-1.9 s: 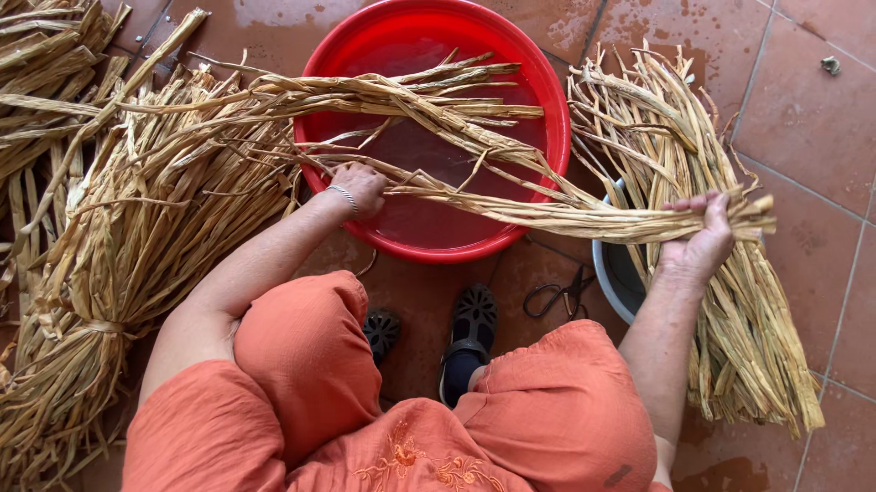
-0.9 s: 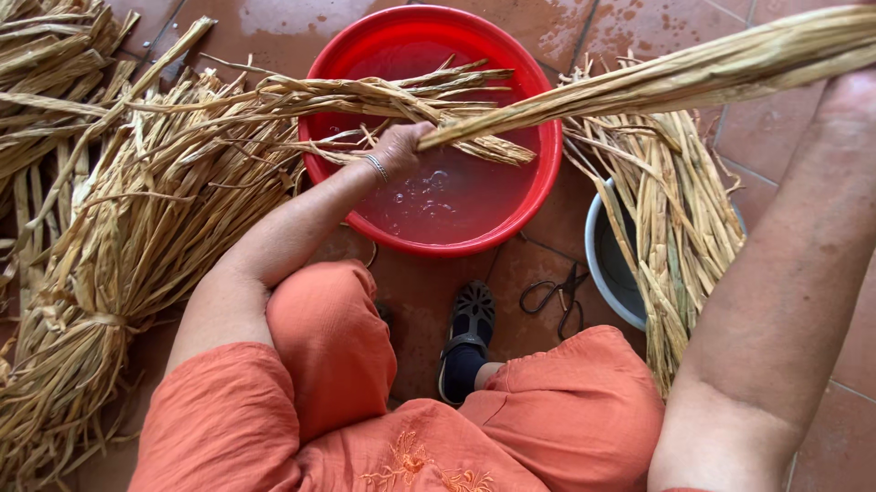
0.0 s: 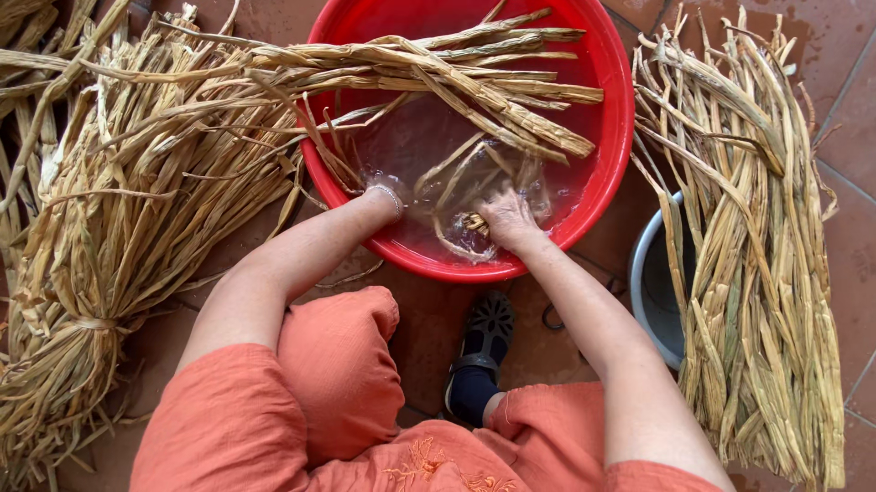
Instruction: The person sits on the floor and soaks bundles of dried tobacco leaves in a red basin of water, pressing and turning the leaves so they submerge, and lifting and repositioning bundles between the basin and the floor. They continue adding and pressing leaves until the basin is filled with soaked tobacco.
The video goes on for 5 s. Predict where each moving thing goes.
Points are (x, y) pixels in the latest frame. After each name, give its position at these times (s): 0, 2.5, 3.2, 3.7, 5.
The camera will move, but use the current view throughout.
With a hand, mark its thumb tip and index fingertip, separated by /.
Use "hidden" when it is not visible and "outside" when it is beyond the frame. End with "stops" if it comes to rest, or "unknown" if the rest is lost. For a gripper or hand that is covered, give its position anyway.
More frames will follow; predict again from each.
bunch of long dried stalks: (472, 198) (808, 319) (755, 321) (755, 321) hidden
loose bundle of dried stalks: (404, 68) (404, 68) (404, 68) (404, 68) (351, 134)
left hand: (406, 202)/(404, 198) (736, 223)/(844, 187) (458, 218)/(472, 196) (435, 222)/(438, 204) (320, 167)/(347, 111)
right hand: (493, 217)/(472, 204) outside outside (839, 491)/outside (480, 244)/(490, 216)

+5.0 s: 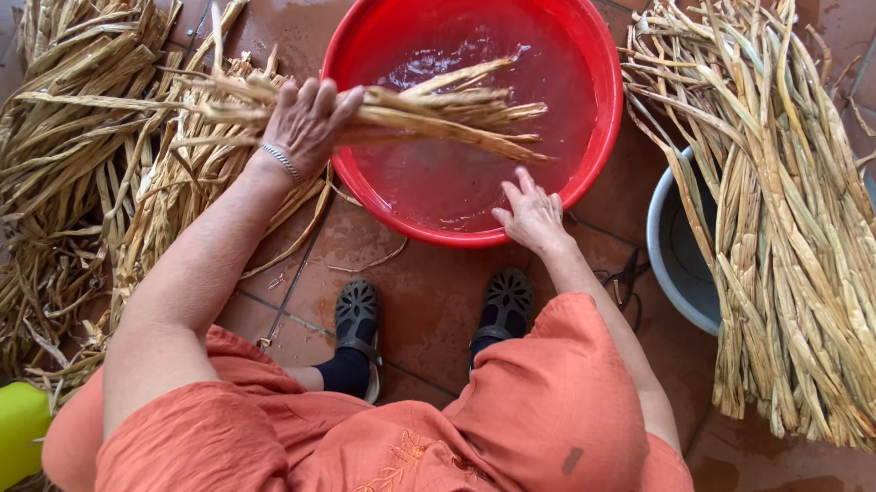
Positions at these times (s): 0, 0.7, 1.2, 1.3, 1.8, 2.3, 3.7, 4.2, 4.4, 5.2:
loose bundle of dried stalks: (363, 112) (367, 140) (365, 130) stops
thin bunch of dried stalks: hidden hidden (415, 202) (416, 204) (438, 195) (447, 174) (497, 167) (475, 177) (456, 162) (470, 168)
left hand: (339, 147)/(356, 90) (465, 184)/(476, 152) (479, 179)/(480, 172) (495, 177)/(495, 171) (535, 145)/(535, 154) (546, 143)/(536, 157) (505, 182)/(500, 177) (467, 186)/(457, 163) (440, 163)/(445, 139) (472, 173)/(463, 173)
right hand: (497, 213)/(504, 186) (506, 183)/(502, 172) (502, 168)/(511, 156) (498, 159)/(503, 162) (531, 122)/(515, 130) (563, 85)/(550, 91) (681, 61)/(698, 54) (497, 181)/(491, 168) (508, 175)/(507, 173) (503, 188)/(506, 178)

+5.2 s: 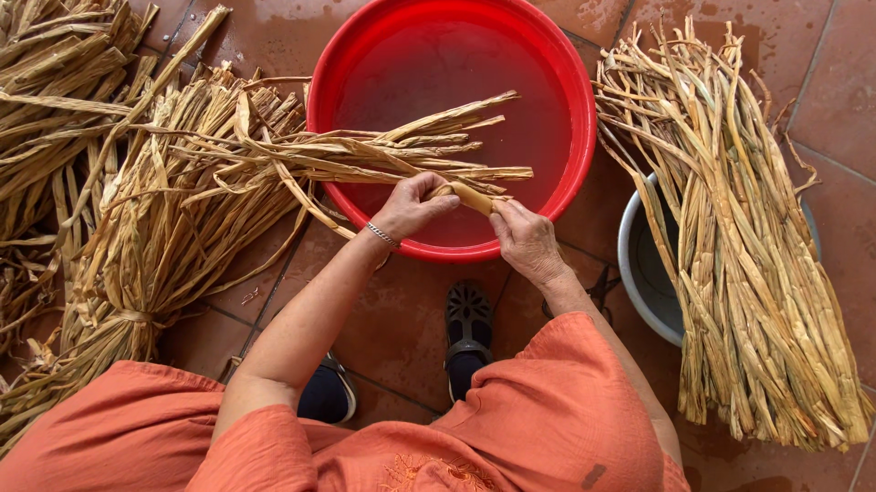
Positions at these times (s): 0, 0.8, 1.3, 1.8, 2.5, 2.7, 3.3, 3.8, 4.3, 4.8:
thin bunch of dried stalks: (458, 194) (479, 229) (478, 228) (458, 214) (392, 219) (393, 207) (417, 219) (434, 224) (514, 233) (521, 233)
left hand: (461, 198)/(451, 198) (473, 235)/(481, 212) (478, 230)/(482, 217) (422, 210)/(421, 205) (459, 203)/(468, 192) (467, 202)/(465, 200) (500, 205)/(500, 208) (532, 217)/(523, 219) (492, 252)/(484, 251) (406, 242)/(399, 239)
right hand: (491, 214)/(493, 204) (497, 223)/(496, 224) (487, 228)/(495, 238) (510, 231)/(515, 221) (473, 234)/(470, 226) (480, 223)/(488, 214) (528, 185)/(513, 180) (573, 171)/(560, 175) (678, 175)/(666, 174) (724, 188)/(716, 186)

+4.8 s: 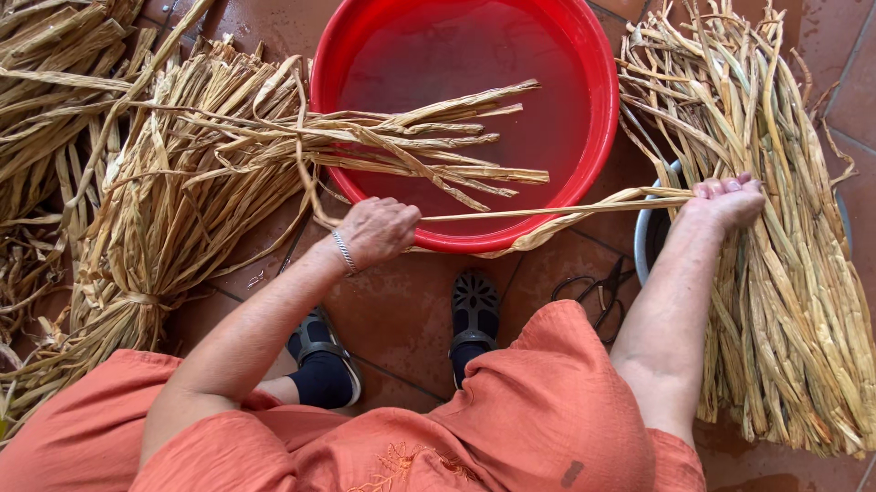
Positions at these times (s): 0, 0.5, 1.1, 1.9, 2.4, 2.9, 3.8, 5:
thin bunch of dried stalks: (534, 221) (534, 223) (512, 213) (518, 216) (544, 208) (556, 207) (489, 226) (551, 210)
left hand: (413, 229)/(407, 225) (449, 188)/(458, 180) (526, 157)/(523, 158) (533, 220)/(524, 220) (469, 226)/(464, 220) (400, 206)/(400, 196) (526, 167)/(530, 170) (485, 237)/(476, 234)
right hand: (754, 177)/(746, 175) (699, 157)/(671, 158) (552, 148)/(541, 141) (672, 146)/(656, 146) (731, 163)/(720, 157) (761, 156)/(739, 153) (545, 158)/(538, 155) (697, 156)/(682, 156)

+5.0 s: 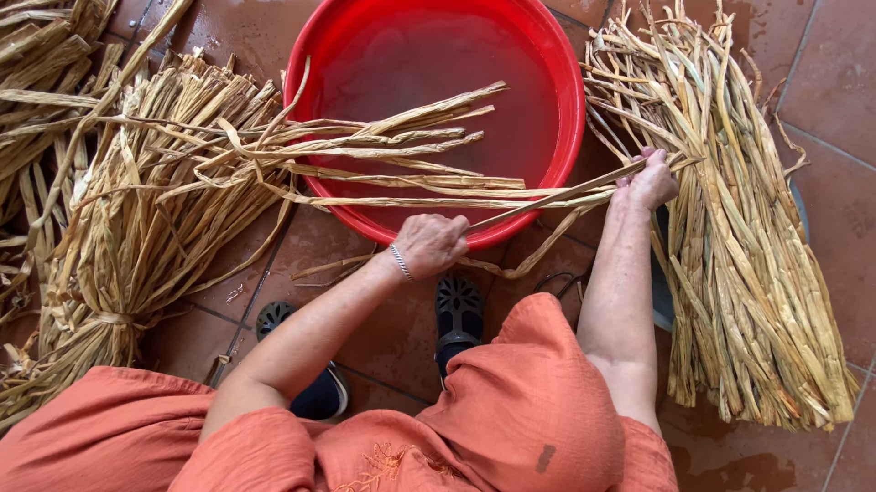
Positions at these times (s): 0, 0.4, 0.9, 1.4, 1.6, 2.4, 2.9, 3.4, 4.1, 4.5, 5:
thin bunch of dried stalks: (527, 208) (523, 200) (476, 229) (462, 229) (465, 227) (451, 227) (460, 222) (493, 201) (541, 199) (554, 201) (572, 196)
left hand: (465, 236)/(456, 233) (402, 231)/(399, 225) (443, 195)/(445, 178) (461, 171)/(465, 175) (467, 191)/(473, 194) (501, 178)/(495, 191) (499, 180)/(501, 193) (516, 206)/(504, 206) (484, 234)/(477, 232) (452, 241)/(445, 239) (405, 232)/(402, 227)
right hand: (660, 150)/(647, 151) (669, 136)/(650, 142) (506, 167)/(504, 167) (524, 149)/(525, 152) (525, 149)/(531, 154) (517, 137)/(509, 149) (520, 142)/(505, 149) (599, 125)/(585, 128) (694, 136)/(686, 135) (721, 143)/(716, 137) (762, 144)/(755, 140)

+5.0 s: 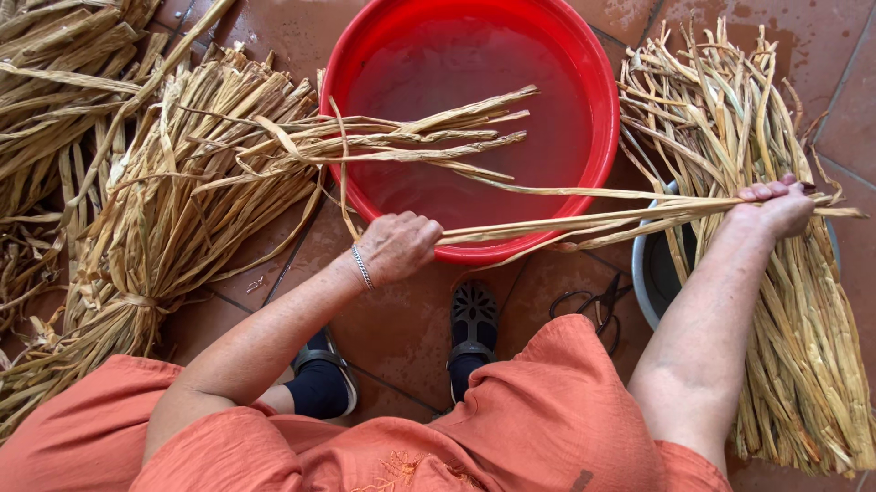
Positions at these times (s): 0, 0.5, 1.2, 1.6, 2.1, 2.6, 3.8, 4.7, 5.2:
thin bunch of dried stalks: (602, 219) (535, 194) (500, 232) (498, 236) (488, 233) (525, 218) (608, 211) (622, 128) (579, 42)
left hand: (430, 242)/(427, 237) (445, 165)/(443, 155) (492, 216)/(490, 210) (530, 213)/(523, 198) (523, 193)/(528, 187) (542, 224)/(531, 222) (448, 246)/(445, 244) (581, 194)/(590, 165) (356, 44)/(357, 37)
right hand: (803, 181)/(796, 175) (621, 140)/(609, 137) (557, 172)/(553, 171) (545, 179)/(550, 178) (533, 182)/(525, 180) (608, 167)/(596, 171) (810, 187)/(798, 178) outside unknown

